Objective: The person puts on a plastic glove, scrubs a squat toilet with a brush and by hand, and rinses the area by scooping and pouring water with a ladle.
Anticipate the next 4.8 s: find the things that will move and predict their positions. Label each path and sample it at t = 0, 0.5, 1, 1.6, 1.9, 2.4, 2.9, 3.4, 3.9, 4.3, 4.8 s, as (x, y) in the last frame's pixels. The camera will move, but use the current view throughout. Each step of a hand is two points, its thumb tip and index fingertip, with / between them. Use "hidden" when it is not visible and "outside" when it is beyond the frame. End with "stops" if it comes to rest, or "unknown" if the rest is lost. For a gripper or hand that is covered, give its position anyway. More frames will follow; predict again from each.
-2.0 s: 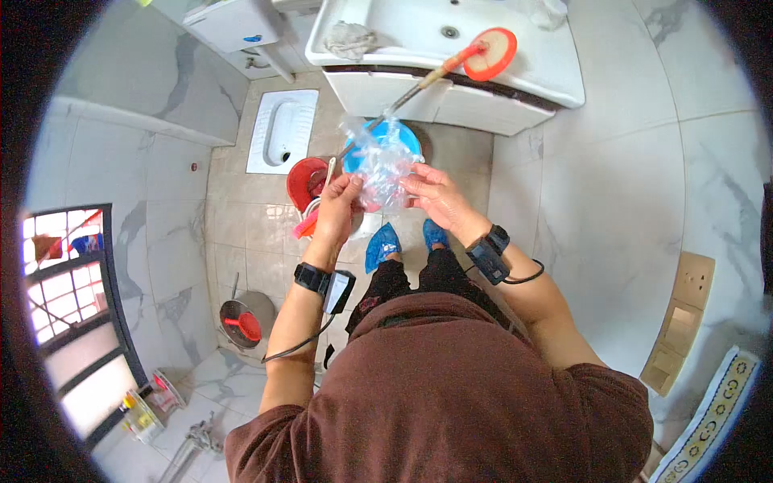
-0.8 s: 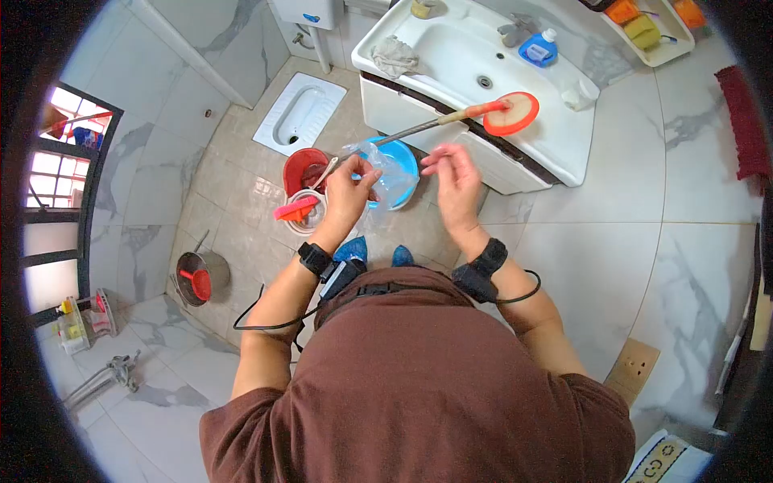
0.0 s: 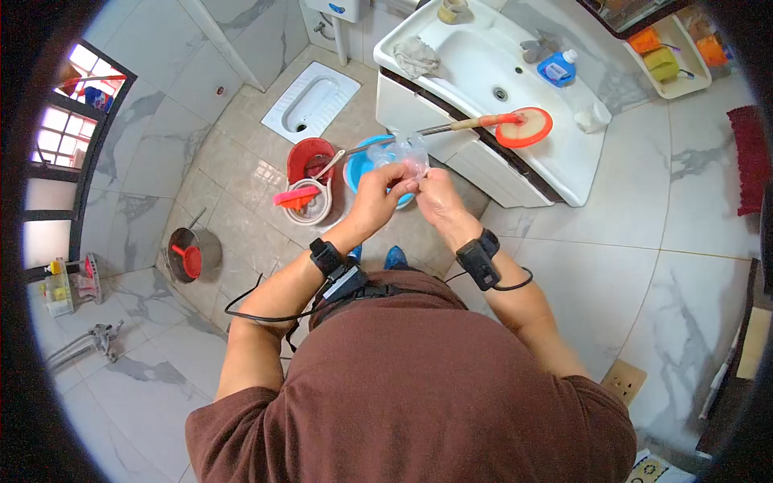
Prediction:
left hand: (414, 186)/(407, 185) (433, 203)/(440, 195) (398, 167)/(391, 164) (386, 169)/(384, 173) (395, 175)/(388, 178) (412, 192)/(406, 179) (397, 191)/(393, 185) (409, 212)/(415, 204) stops
right hand: (410, 173)/(402, 167) (429, 160)/(434, 133) (415, 156)/(404, 151) (402, 166)/(397, 160) (391, 177)/(391, 174) (427, 153)/(402, 148) (422, 141)/(400, 139) (425, 143)/(392, 146) (436, 145)/(395, 142) stops

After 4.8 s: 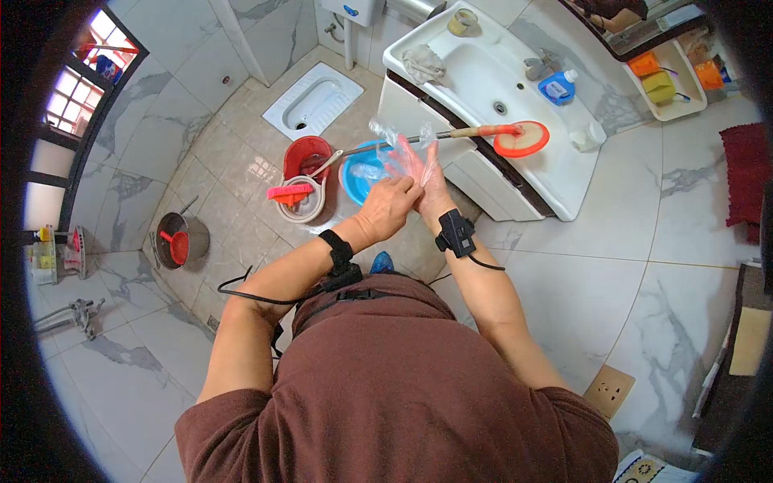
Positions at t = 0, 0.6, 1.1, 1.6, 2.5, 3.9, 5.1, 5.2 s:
left hand: (408, 204)/(417, 194) (408, 205)/(418, 194) (411, 202)/(422, 192) (420, 202)/(429, 191) (418, 191)/(427, 183) (414, 160)/(411, 158) (426, 163)/(422, 158) (421, 160)/(418, 155)
right hand: (440, 143)/(400, 140) (439, 144)/(399, 140) (440, 145)/(399, 142) (445, 133)/(400, 125) (446, 122)/(409, 120) (412, 150)/(415, 110) (471, 108)/(426, 94) unknown

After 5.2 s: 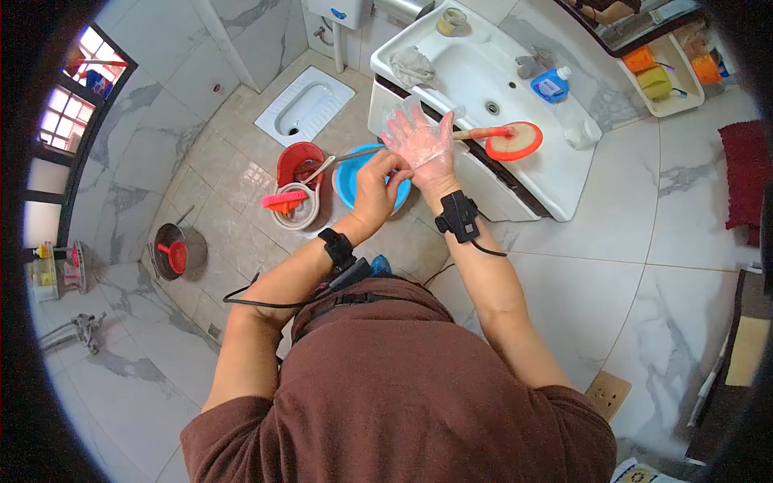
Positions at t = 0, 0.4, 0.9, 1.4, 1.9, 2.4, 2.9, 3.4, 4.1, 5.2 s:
left hand: (408, 172)/(405, 168) (401, 158)/(397, 157) (389, 167)/(384, 152) (380, 176)/(379, 171) (403, 186)/(405, 173) (406, 167)/(397, 164) (406, 189)/(406, 187) (421, 188)/(416, 187) (416, 195)/(418, 198) (211, 211)/(205, 195)

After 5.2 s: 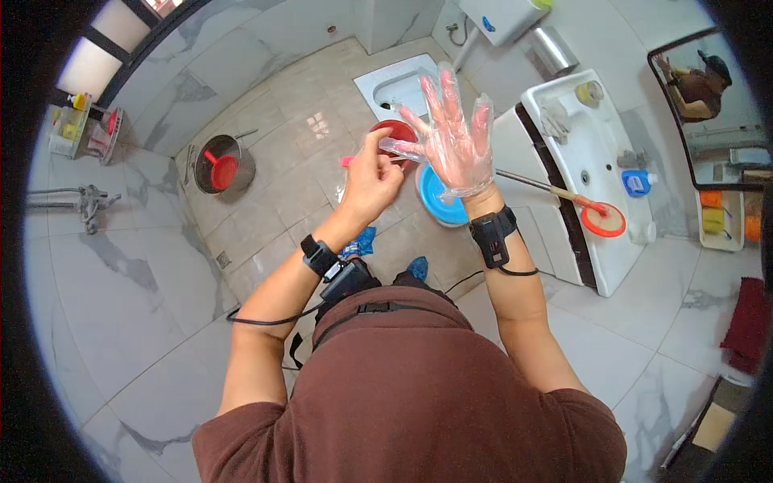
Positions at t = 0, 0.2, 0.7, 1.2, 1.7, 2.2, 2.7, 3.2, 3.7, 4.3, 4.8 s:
left hand: (399, 165)/(393, 142) (385, 171)/(390, 147) (367, 143)/(374, 124) (412, 143)/(413, 125) (346, 116)/(347, 103) (242, 79)/(254, 51) (286, 67)/(304, 42) (274, 26)/(279, 29) (258, 38)/(260, 41) (277, 21)/(285, 27) (333, 17)/(342, 23)
right hand: (499, 107)/(444, 77) (422, 93)/(375, 75) (448, 80)/(403, 68) (443, 73)/(393, 70) (355, 56)/(316, 67) (280, 58)/(260, 76) (299, 21)/(277, 32) (335, 1)/(306, 9) (287, 3)/(267, 11) (298, 17)/(291, 17) outside/(336, 6)

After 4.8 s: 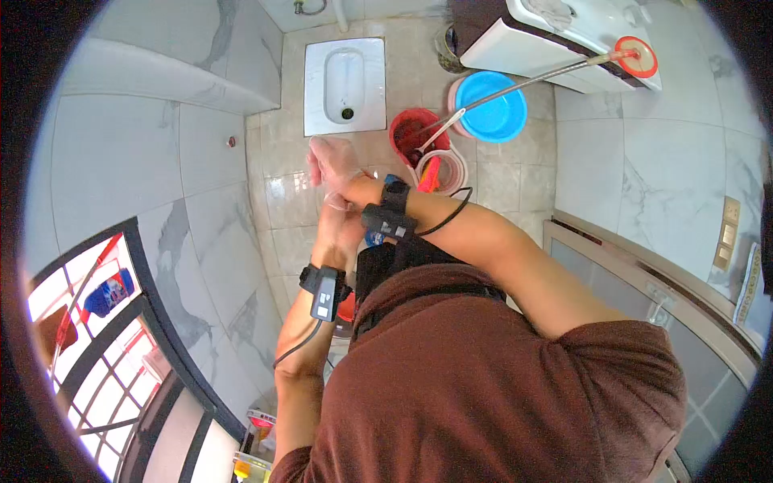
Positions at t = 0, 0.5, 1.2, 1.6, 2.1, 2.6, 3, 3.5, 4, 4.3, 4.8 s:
white long-handled toilet brush: (440, 132) (440, 132) (440, 132) (440, 132) (435, 128) (428, 140) (425, 136) (370, 117) (383, 111) (401, 119) (378, 116)
left hand: (340, 178)/(358, 170) (338, 178)/(345, 182) (349, 158)/(349, 166) (352, 146)/(353, 152) (363, 139)/(365, 147) (355, 131)/(358, 139) (317, 125)/(320, 132) (291, 118)/(296, 124) (300, 110)/(303, 114) (299, 102)/(301, 106) (293, 103)/(293, 104)
right hand: (314, 143)/(314, 166) (324, 135)/(332, 148) (400, 149)/(402, 148) (450, 119)/(449, 112) (448, 117)/(449, 112) (445, 140)/(447, 143) (443, 157)/(441, 159) (373, 142)/(372, 138) (381, 128)/(388, 127) (396, 138)/(400, 139) (380, 130)/(382, 122)

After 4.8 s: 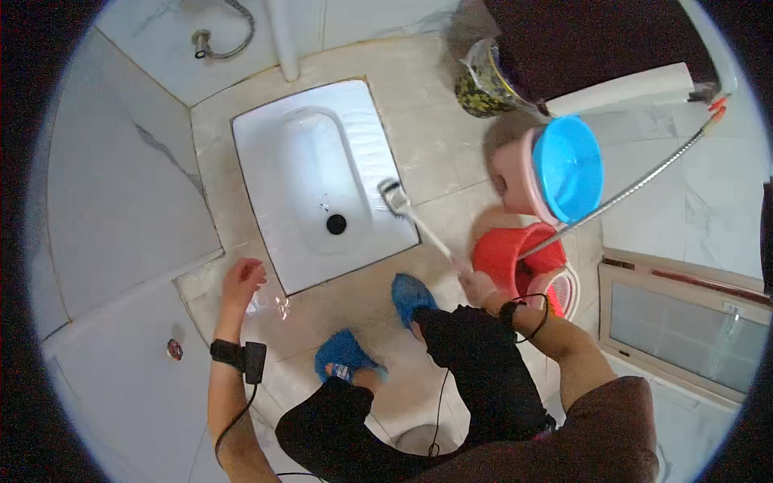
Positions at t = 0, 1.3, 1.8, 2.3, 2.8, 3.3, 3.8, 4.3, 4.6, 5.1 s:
white long-handled toilet brush: (428, 233) (319, 260) (332, 263) (328, 192) (334, 272) (382, 253) (383, 185) (402, 244) (383, 168) (338, 133)
left hand: (259, 268)/(259, 265) (246, 268)/(244, 269) (242, 260)/(239, 258) (242, 252)/(240, 252) (242, 253)/(241, 254) (243, 259)/(240, 260) (270, 240)/(267, 241) (267, 233)/(264, 233) (273, 240)/(269, 240) (270, 251)/(265, 248)
right hand: (459, 273)/(454, 254) (375, 254)/(356, 247) (396, 263)/(373, 259) (371, 218)/(355, 203) (397, 268)/(374, 264) (444, 254)/(424, 246) (444, 185)/(419, 177) (449, 270)/(451, 243) (436, 193)/(420, 180) (386, 141)/(372, 129)

